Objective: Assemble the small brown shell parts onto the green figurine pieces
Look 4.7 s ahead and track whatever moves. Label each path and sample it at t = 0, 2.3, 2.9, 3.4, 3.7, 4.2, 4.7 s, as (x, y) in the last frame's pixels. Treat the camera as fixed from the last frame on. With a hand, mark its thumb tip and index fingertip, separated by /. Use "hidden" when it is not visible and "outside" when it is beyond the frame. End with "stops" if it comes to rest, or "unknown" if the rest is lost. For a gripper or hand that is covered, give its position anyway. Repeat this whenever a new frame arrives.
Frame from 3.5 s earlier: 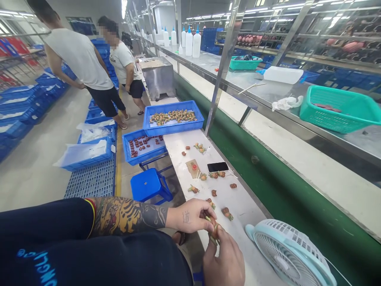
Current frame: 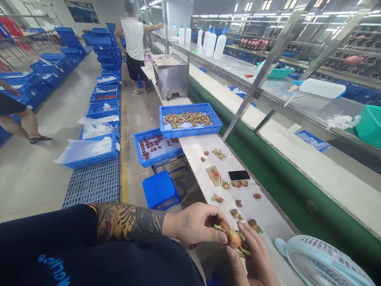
green figurine piece: (236, 240) (183, 235) (266, 258) (276, 257) (280, 257) (285, 256) (270, 257)
small brown shell part: (224, 230) (175, 222) (252, 236) (301, 253) (311, 255) (308, 248) (233, 232)
left hand: (232, 244)/(230, 232) (175, 238)/(190, 230) (260, 258)/(244, 234) (295, 258)/(287, 241) (304, 257)/(295, 247) (300, 251)/(293, 240) (238, 229)/(235, 228)
right hand: (232, 247)/(236, 228) (181, 242)/(191, 232) (253, 253)/(265, 254) unknown

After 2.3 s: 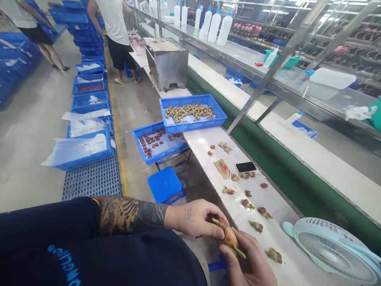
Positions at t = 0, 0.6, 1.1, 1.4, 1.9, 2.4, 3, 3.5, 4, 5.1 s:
green figurine piece: (231, 238) (295, 248) (294, 243) (293, 241) (293, 239) (276, 239) hidden hidden hidden (286, 237)
small brown shell part: (221, 226) (287, 230) (330, 241) (338, 242) (330, 235) (246, 221) hidden hidden hidden (252, 212)
green figurine piece: (268, 215) (268, 215) (268, 215) (268, 215) (268, 215) (268, 215) (276, 223) (303, 235) hidden (279, 226)
small brown shell part: (262, 211) (262, 211) (262, 211) (262, 211) (262, 211) (262, 211) (270, 218) (298, 219) (312, 221) (259, 211)
green figurine piece: (254, 225) (254, 225) (254, 225) (254, 225) (254, 225) (254, 225) hidden hidden hidden (262, 230)
small brown shell part: (260, 228) (260, 228) (260, 228) (260, 228) (260, 228) (260, 228) hidden hidden hidden (266, 235)
left hand: (229, 245)/(230, 231) (310, 252)/(281, 228) (344, 249)/(325, 231) (351, 246)/(332, 235) (337, 239)/(323, 228) (253, 218)/(249, 218) (276, 221)/(277, 213) (314, 226)/(302, 218) (319, 220)/(312, 215) (276, 236)/(269, 225)
right hand: (225, 244)/(229, 232) (296, 246)/(307, 245) unknown

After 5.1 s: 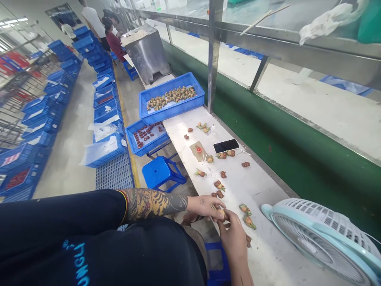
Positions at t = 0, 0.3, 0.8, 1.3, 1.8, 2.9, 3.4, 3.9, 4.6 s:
green figurine piece: (220, 212) (222, 215) hidden hidden hidden (224, 205) hidden hidden hidden
green figurine piece: (221, 188) (221, 188) (221, 188) (221, 187) (223, 202) (234, 209) stops
small brown shell part: (217, 184) (217, 184) (217, 184) (217, 184) (219, 195) (228, 201) (232, 203) stops
green figurine piece: hidden hidden hidden hidden hidden hidden (226, 220) (219, 213) (221, 214)
small brown shell part: (248, 241) (248, 241) (248, 241) (248, 241) (248, 241) (244, 237) (242, 235) (235, 233) (239, 229)
left hand: (223, 217)/(225, 207) (224, 220)/(226, 214) (217, 201)/(216, 203) unknown
right hand: (221, 218)/(223, 211) (223, 223)/(228, 219) (227, 214)/(228, 214) (221, 187)/(223, 186) (222, 201)/(222, 198) (240, 218)/(246, 216) (239, 225)/(243, 224) (237, 232)/(237, 228) outside

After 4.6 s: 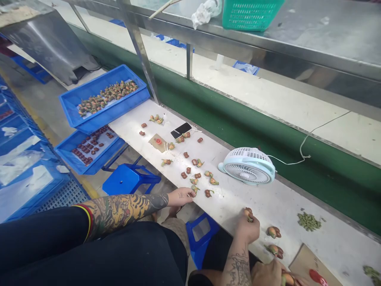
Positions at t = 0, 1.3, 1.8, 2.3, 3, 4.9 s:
green figurine with brown shell: (248, 214) (219, 194) (219, 194) hidden hidden hidden
green figurine piece: (271, 231) (271, 231) (250, 210) (214, 192) (214, 193) (229, 229)
small brown shell part: (277, 233) (277, 233) (248, 207) (211, 187) (210, 187) (213, 222)
right hand: (283, 249)/(283, 239) (244, 207)/(246, 210) (246, 204)/(247, 210) (213, 193)/(214, 189) (213, 197)/(216, 193) unknown

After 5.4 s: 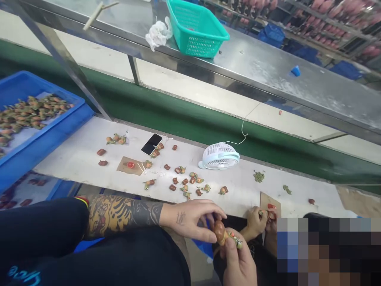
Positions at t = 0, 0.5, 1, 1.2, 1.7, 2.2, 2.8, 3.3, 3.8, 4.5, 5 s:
green figurine piece: (231, 239) (227, 265) (213, 251) (210, 246) (200, 262) (205, 285) outside outside outside (155, 285) (154, 271)
small brown shell part: (218, 230) (217, 257) (204, 246) (202, 247) hidden hidden hidden hidden hidden hidden hidden
left hand: (218, 244)/(228, 225) (221, 254)/(219, 256) (210, 240)/(204, 243) (208, 236)/(202, 241) (206, 250)/(203, 267) (208, 272)/(205, 282) (211, 281)/(204, 284) (175, 280)/outside (162, 278)/(165, 283) (154, 267)/(157, 274) (159, 264)/(151, 272)
right hand: (227, 236)/(221, 231) (225, 259)/(219, 252) (212, 245)/(204, 238) (210, 242)/(200, 240) (201, 255)/(196, 262) (208, 279)/(198, 280) outside/(207, 266) outside/(184, 277) outside/(172, 270) (151, 281)/(160, 267) (148, 276)/(159, 254)

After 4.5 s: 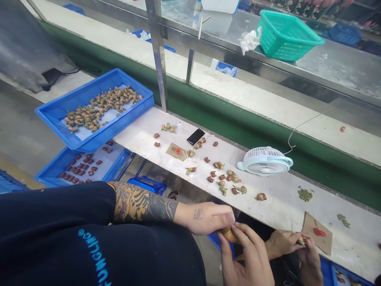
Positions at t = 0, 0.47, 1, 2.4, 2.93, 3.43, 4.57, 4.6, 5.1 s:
green figurine piece: (231, 235) (224, 227) (222, 231) hidden (222, 244) (225, 247) (243, 233) (244, 230) (264, 205)
small brown shell part: hidden hidden hidden (223, 229) (219, 224) hidden (225, 184) (224, 184) (217, 172)
left hand: (238, 218)/(228, 230) (236, 220)/(219, 228) (228, 223)/(213, 231) (235, 256)/(233, 231) (232, 236)/(225, 232) (232, 229)/(227, 234) (227, 174)/(229, 189) (228, 175)/(229, 189) (223, 175)/(219, 172)
right hand: (223, 233)/(231, 225) (219, 230)/(224, 218) (214, 230)/(218, 233) (231, 232)/(216, 226) (230, 227)/(214, 232) (233, 229)/(219, 242) (239, 231)/(234, 234) (240, 229)/(237, 232) (260, 203)/(258, 201)

